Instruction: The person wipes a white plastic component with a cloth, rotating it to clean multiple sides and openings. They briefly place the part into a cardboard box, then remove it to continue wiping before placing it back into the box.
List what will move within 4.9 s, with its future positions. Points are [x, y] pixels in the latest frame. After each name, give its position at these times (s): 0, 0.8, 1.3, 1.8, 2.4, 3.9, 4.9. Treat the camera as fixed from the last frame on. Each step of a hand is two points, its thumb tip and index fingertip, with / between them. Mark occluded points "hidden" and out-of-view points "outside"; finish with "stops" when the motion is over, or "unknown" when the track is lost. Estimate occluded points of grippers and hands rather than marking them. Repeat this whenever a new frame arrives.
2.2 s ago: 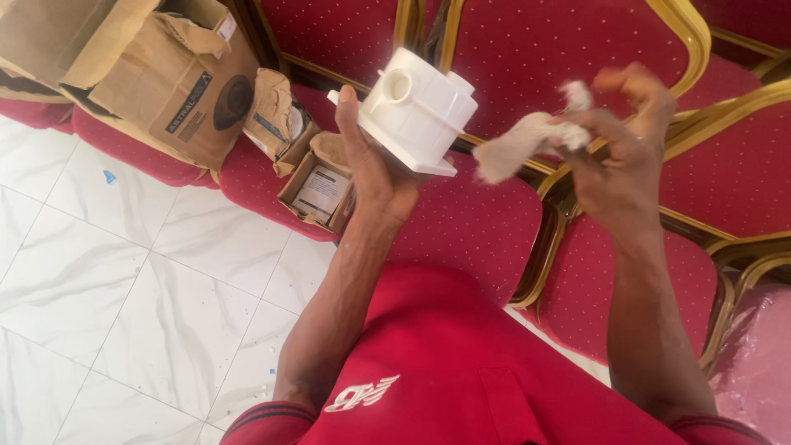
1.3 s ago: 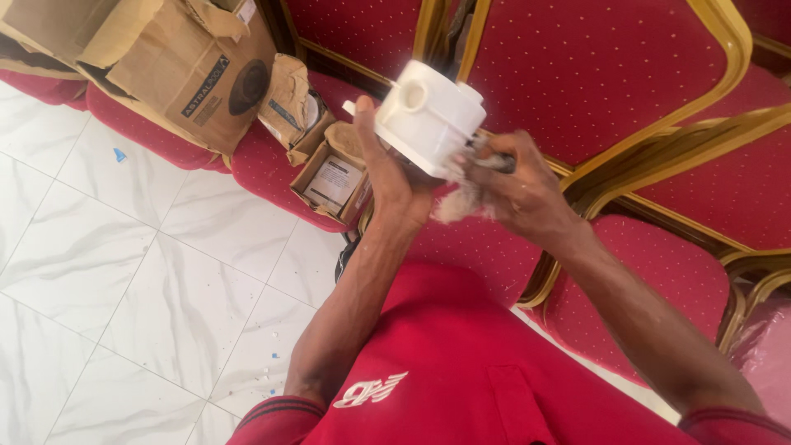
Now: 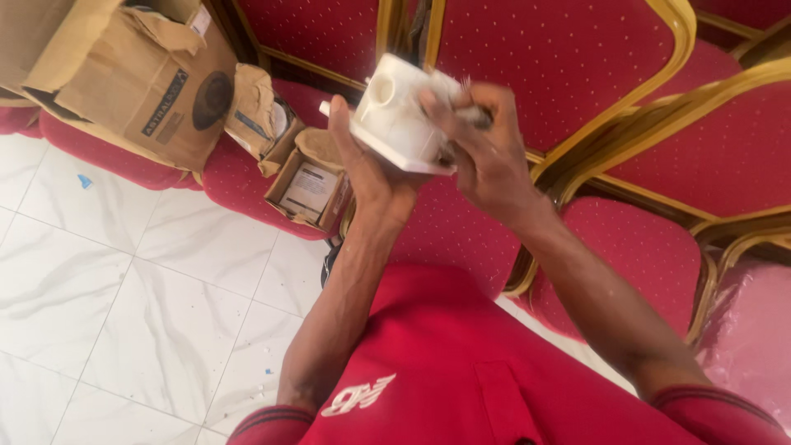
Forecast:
white plastic junction box: [402, 114] [410, 133] [399, 145] [427, 170] [442, 176] [437, 181] [420, 143]
frayed beige cloth: [447, 124] [520, 134] [491, 162] [439, 133] [470, 112] [510, 119] [482, 173]
left hand: [329, 109]/[398, 85] [330, 120]/[393, 87] [336, 156]/[355, 66] [402, 168]/[398, 73] [417, 199]/[396, 71] [372, 166]/[429, 102] [370, 128]/[400, 116]
right hand: [448, 133]/[428, 114] [538, 100]/[548, 71] [492, 121]/[484, 110] [433, 138]/[415, 129] [447, 115]/[452, 106] [510, 110]/[521, 79] [453, 223]/[476, 136]

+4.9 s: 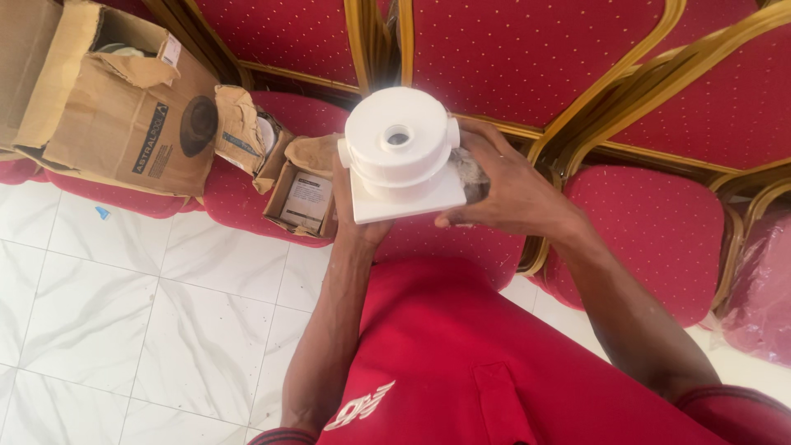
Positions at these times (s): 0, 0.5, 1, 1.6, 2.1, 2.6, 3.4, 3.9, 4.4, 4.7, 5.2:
white plastic junction box: [399, 151] [385, 154] [384, 142] [394, 131] [394, 142] [401, 143] [453, 173] [425, 140] [433, 156] [413, 150] [412, 130]
frayed beige cloth: [467, 173] [451, 186] [443, 195] [437, 221] [453, 158] [479, 238] [509, 75] [474, 202] [476, 229] [552, 112] [412, 123]
left hand: [347, 142]/[376, 125] [317, 144]/[367, 114] [316, 133]/[364, 116] [378, 147]/[341, 112] [385, 148]/[359, 129] [383, 141]/[359, 118] [455, 189]/[379, 116] [443, 138]/[366, 94] [393, 166]/[394, 120] [380, 159]/[372, 134] [382, 142]/[383, 118]
right hand: [442, 230]/[458, 135] [427, 227]/[436, 152] [425, 203]/[429, 179] [436, 217]/[434, 192] [450, 175]/[446, 145] [482, 238]/[463, 227] [490, 46]/[481, 25] [442, 203]/[476, 118] [481, 151]/[480, 130] [558, 141]/[598, 70] [415, 156]/[433, 82]

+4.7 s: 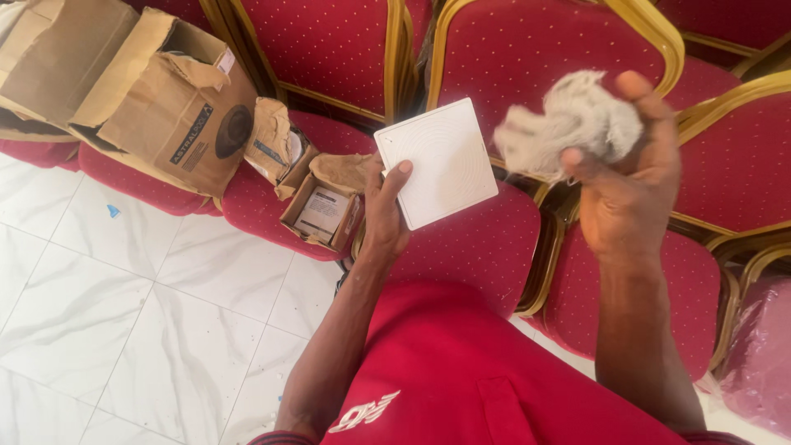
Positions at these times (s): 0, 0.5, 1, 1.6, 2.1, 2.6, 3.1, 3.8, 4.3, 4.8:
white plastic junction box: [436, 163] [437, 146] [425, 124] [457, 141] [490, 170] [573, 271] outside outside outside outside
frayed beige cloth: [569, 126] [442, 132] [428, 115] [466, 135] [493, 166] [626, 257] outside outside outside outside
left hand: [407, 166]/[399, 147] [411, 151]/[411, 135] [402, 139]/[403, 118] [439, 149]/[435, 132] [450, 171]/[465, 149] [476, 253]/[518, 225] [523, 398]/[562, 378] outside outside outside
right hand: [573, 149]/[609, 95] [443, 160]/[464, 101] [419, 148]/[439, 83] [446, 155]/[489, 93] [468, 196]/[513, 113] [570, 278]/[617, 220] outside outside outside outside

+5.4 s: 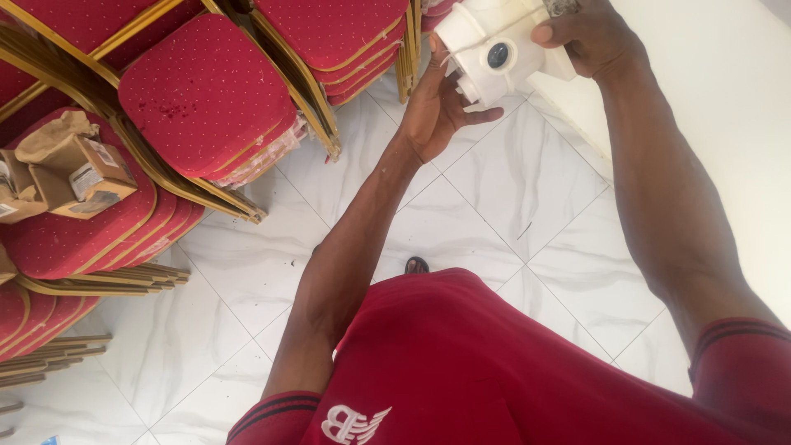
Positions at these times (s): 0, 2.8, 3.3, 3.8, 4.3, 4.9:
white plastic junction box: [497, 47] hidden [423, 38] [429, 72] [392, 92] [321, 80]
frayed beige cloth: [562, 12] hidden hidden [466, 35] [377, 113] [382, 115]
left hand: [434, 47]/[472, 38] [368, 56]/[416, 39] [449, 73]/[385, 24] [403, 115]/[412, 62] [353, 116]/[401, 90] [279, 113]/[337, 78]

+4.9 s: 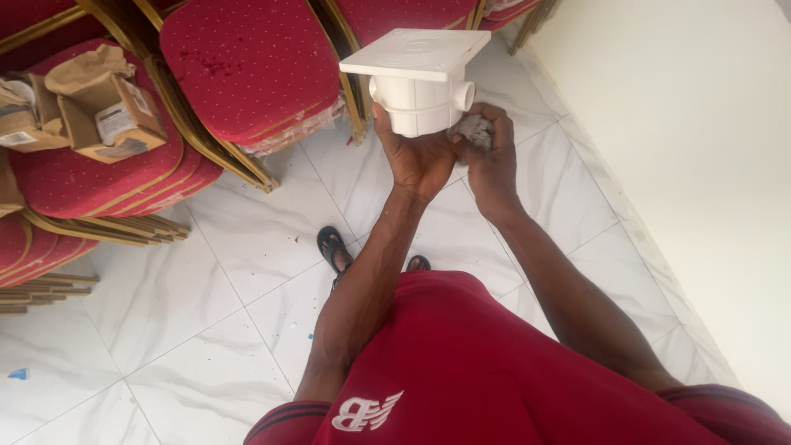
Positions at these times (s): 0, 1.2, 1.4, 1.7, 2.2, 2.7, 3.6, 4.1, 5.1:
white plastic junction box: [417, 82] [244, 14] [227, 6] outside [154, 14] outside outside outside outside
frayed beige cloth: [472, 131] [370, 39] [251, 45] outside outside outside outside outside outside
left hand: [373, 110]/[426, 80] [197, 56]/[291, 16] [195, 44]/[267, 15] [182, 73]/[180, 16] [107, 94]/outside [111, 6]/outside outside outside outside
right hand: [456, 135]/[472, 103] [378, 61]/[374, 46] [240, 73]/[279, 6] outside outside outside outside outside outside

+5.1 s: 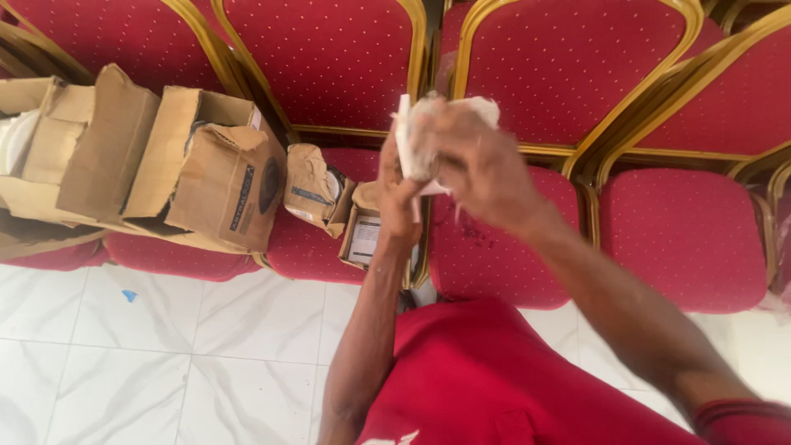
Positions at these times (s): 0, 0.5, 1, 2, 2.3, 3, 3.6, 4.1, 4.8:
white plastic junction box: [439, 146] [482, 145] [505, 138] [515, 165] [513, 168] [456, 154] [467, 128] [456, 129] [465, 119]
frayed beige cloth: [433, 133] [510, 117] [526, 103] [534, 89] [520, 96] [527, 148] [537, 111] [510, 140] [537, 158]
left hand: [439, 178]/[411, 120] [467, 172]/[466, 126] [508, 161]/[477, 108] [506, 192]/[496, 137] [496, 195]/[491, 140] [419, 164]/[427, 147] [434, 149]/[443, 132] [422, 148]/[430, 139] [431, 123]/[437, 113]
right hand: [433, 157]/[421, 139] [501, 98]/[489, 86] [535, 106]/[521, 79] [559, 99]/[530, 81] [542, 105]/[520, 82] [523, 178]/[513, 150] [526, 144]/[531, 100] [515, 170]/[500, 141] [532, 150]/[523, 120]

